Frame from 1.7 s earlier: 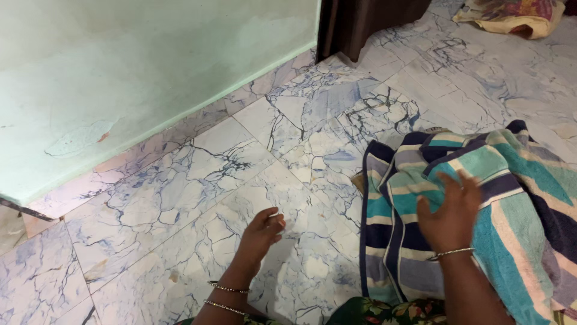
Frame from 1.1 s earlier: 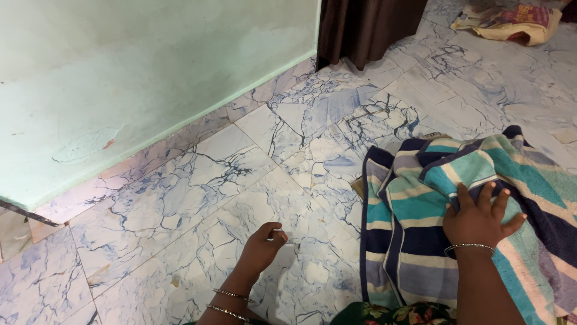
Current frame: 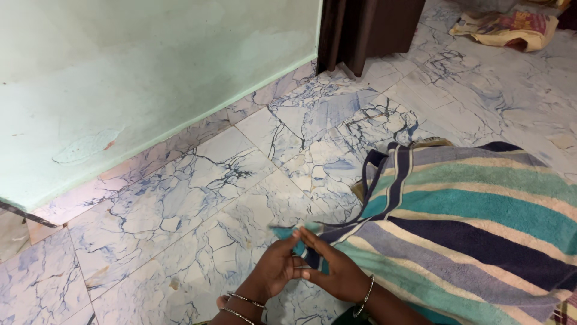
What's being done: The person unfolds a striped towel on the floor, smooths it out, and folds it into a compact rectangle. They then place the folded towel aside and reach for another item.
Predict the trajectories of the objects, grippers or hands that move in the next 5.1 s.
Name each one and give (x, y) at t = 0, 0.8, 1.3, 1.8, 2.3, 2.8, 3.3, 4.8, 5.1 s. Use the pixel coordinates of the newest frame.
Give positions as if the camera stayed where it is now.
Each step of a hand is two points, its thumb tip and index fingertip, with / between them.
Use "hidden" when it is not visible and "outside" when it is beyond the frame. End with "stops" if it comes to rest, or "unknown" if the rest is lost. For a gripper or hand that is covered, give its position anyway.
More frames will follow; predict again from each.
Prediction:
teal, navy and lavender striped towel: (460, 230) (350, 220) (315, 233) (304, 238) (296, 238) (293, 236) (301, 207) (320, 202) (308, 214)
pile of green, blue and orange towels: hidden (489, 222) (489, 222) (489, 222) (473, 219) (491, 223) stops
left hand: (294, 234)/(309, 242) (147, 227)/(150, 227) (227, 211)/(237, 216) (227, 212)/(238, 216) (222, 213)/(236, 222) (229, 209)/(238, 215) (207, 206)/(224, 200) (121, 222)/(136, 211) (212, 207)/(229, 203)
right hand: (303, 274)/(303, 228) (344, 272)/(337, 252) (405, 222)/(414, 206) (353, 238)/(346, 227) (423, 212)/(433, 202) (396, 240)/(405, 229) (413, 201)/(418, 194) (523, 207)/(536, 191) (347, 270)/(341, 269)

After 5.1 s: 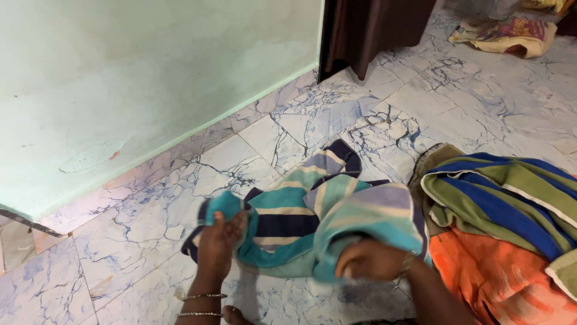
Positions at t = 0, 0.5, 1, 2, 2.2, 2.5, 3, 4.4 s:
left hand: (215, 215)/(232, 211) (231, 216)/(238, 221) (230, 215)/(244, 223) (245, 218)/(260, 225) (247, 219)/(261, 227) (249, 220)/(261, 228) (251, 222)/(262, 231) (290, 237)/(292, 256)
right hand: (352, 278)/(345, 277) (377, 261)/(382, 262) (396, 237)/(406, 239) (371, 229)/(378, 215) (381, 219)/(382, 208) (379, 223)/(391, 207) (375, 222)/(377, 206) (313, 254)/(305, 244)

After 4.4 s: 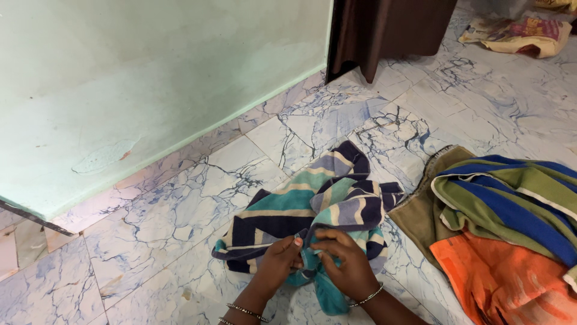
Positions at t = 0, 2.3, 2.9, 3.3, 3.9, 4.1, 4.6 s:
teal, navy and lavender striped towel: (311, 217) (371, 222) (385, 232) (378, 230) (377, 234) (346, 247) (317, 199)
left hand: (299, 238)/(300, 257) (241, 222)/(228, 221) (266, 266)/(274, 249) (227, 222)/(221, 222) (199, 259)/(205, 252) (137, 260)/(158, 241) (108, 114)/(122, 99)
right hand: (322, 256)/(314, 246) outside (568, 209)/(571, 205) outside outside outside (525, 125)/(528, 119)

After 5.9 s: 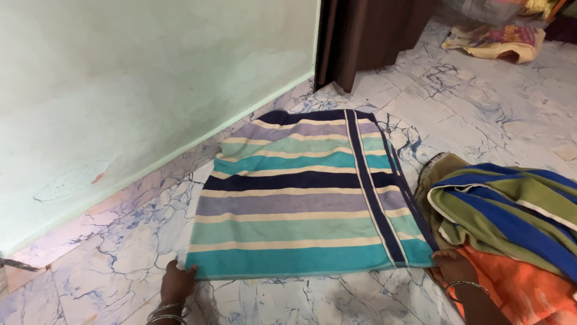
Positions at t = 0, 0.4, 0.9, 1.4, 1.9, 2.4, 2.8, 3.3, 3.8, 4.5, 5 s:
teal, navy and lavender striped towel: (302, 194) (300, 199) (301, 201) (279, 217) (291, 225) (291, 219) stops
left hand: (196, 268)/(179, 261) (185, 288)/(181, 293) (187, 285)/(174, 285) (154, 315)/(141, 314) (176, 301)/(159, 284) (270, 298)/(266, 266) (191, 289)/(175, 270) (273, 281)/(265, 254) (230, 276)/(221, 253) (270, 297)/(249, 253) (270, 300)/(249, 255)
right hand: (431, 256)/(429, 255) (425, 265)/(421, 260) (434, 269)/(428, 266) (414, 276)/(409, 272) (425, 265)/(429, 258) (286, 285)/(287, 256) (376, 250)/(389, 233) (380, 252)/(391, 235) (381, 251)/(392, 235) (265, 299)/(264, 270) (371, 252)/(383, 234)

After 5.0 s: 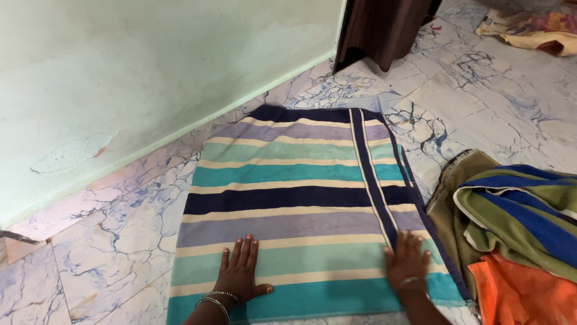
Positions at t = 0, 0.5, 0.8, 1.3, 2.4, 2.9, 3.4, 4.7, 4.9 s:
left hand: (274, 289)/(254, 241) (269, 280)/(255, 242) (236, 256)/(222, 234) (279, 270)/(275, 240) (282, 274)/(280, 245) (247, 311)/(235, 260) (204, 258)/(193, 243) (180, 254)/(172, 254) (181, 251)/(177, 254)
right hand: (382, 248)/(397, 230) (332, 264)/(335, 240) (366, 254)/(371, 233) (366, 254)/(372, 233) (366, 255)/(372, 233) (369, 263)/(375, 244) (397, 239)/(407, 227) (405, 237)/(419, 242) (409, 233)/(417, 230)

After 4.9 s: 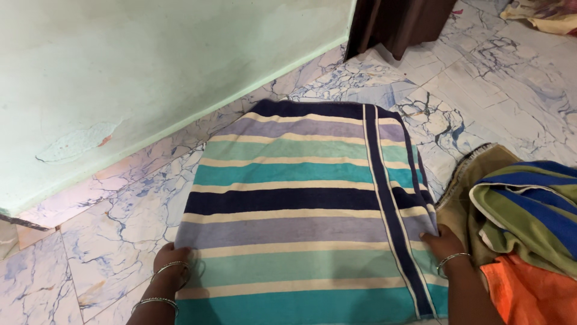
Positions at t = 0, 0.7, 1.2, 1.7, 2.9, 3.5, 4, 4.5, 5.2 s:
teal, navy and lavender striped towel: (308, 210) (315, 171) (303, 199) (336, 262) (299, 197) (297, 208) (299, 209) (299, 211) (314, 229)
left hand: (188, 243)/(184, 246) (142, 222)/(148, 214) (173, 261)/(173, 265) (116, 246)/(146, 234) (150, 262)/(161, 259) (159, 274)/(165, 284) (165, 270)/(166, 285) (171, 283)/(175, 288) (108, 208)/(130, 205)
right hand: (420, 230)/(429, 227) (463, 199)/(464, 179) (445, 255)/(442, 244) (460, 202)/(456, 195) (453, 229)/(450, 235) (430, 247)/(451, 233) (434, 250)/(446, 249) (442, 250)/(443, 252) (538, 158)/(518, 166)

